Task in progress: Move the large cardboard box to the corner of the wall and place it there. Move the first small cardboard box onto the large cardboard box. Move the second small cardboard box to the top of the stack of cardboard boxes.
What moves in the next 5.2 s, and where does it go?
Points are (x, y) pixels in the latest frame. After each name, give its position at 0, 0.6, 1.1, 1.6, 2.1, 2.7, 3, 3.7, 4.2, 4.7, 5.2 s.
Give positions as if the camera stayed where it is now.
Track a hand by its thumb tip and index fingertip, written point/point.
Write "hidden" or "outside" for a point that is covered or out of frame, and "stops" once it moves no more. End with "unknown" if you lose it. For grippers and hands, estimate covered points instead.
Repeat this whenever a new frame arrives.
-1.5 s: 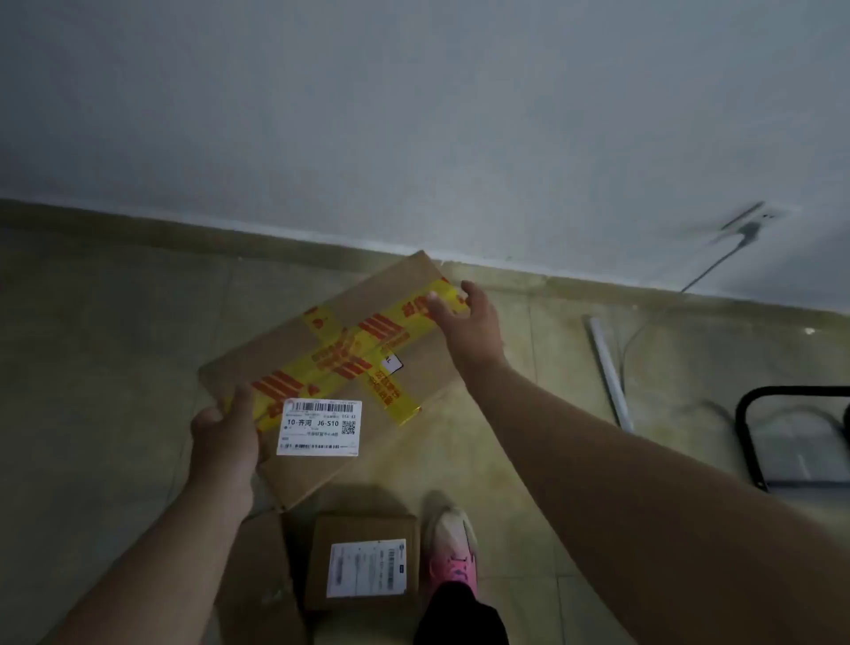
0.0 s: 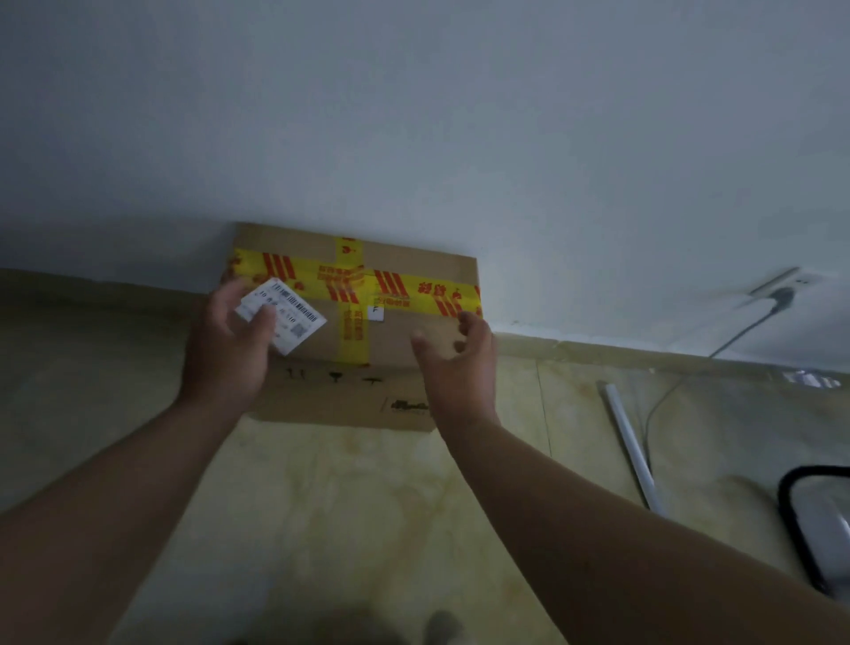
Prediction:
large cardboard box with yellow tape: (353, 326) (357, 369) stops
small oblong plain cardboard box: outside outside outside outside (177, 472) (298, 254) (304, 240) (294, 260) stops
small cardboard box with white label: outside outside outside outside outside outside outside outside outside outside (432, 351)
left hand: (271, 306)/(254, 286) outside outside outside outside (191, 250)/(191, 266) (202, 238)/(202, 242) (359, 564)/(356, 556) outside outside (364, 414)/(273, 345)
right hand: (415, 331)/(459, 309) outside outside outside (214, 523)/(290, 473) (318, 283)/(359, 228) (334, 258)/(380, 216) (513, 628)/(537, 577) outside outside (565, 472)/(560, 371)

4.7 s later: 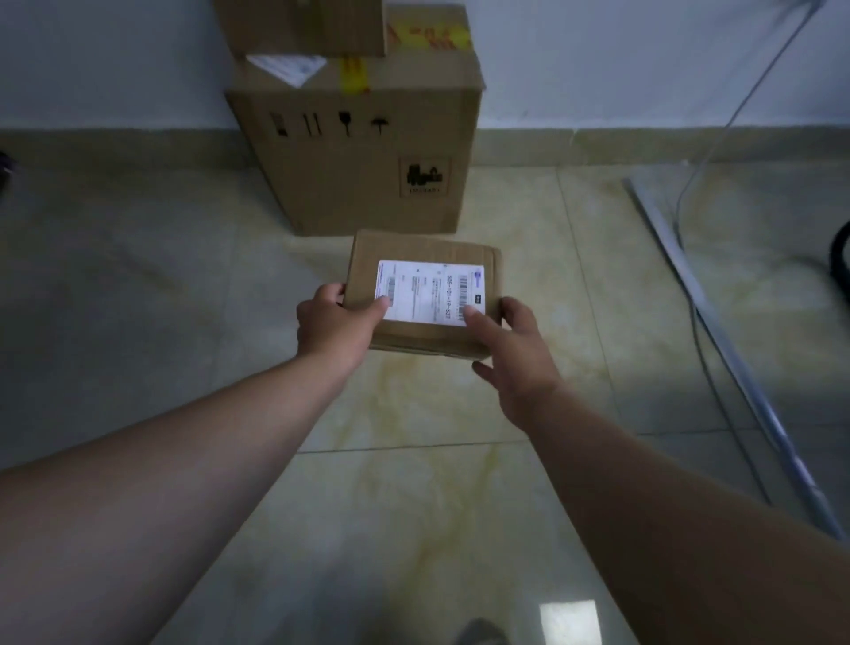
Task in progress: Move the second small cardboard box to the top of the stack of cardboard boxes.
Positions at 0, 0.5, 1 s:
small cardboard box with white label: (424, 294) outside outside
left hand: (389, 295)/(361, 292) outside outside
right hand: (465, 309)/(488, 297) outside outside

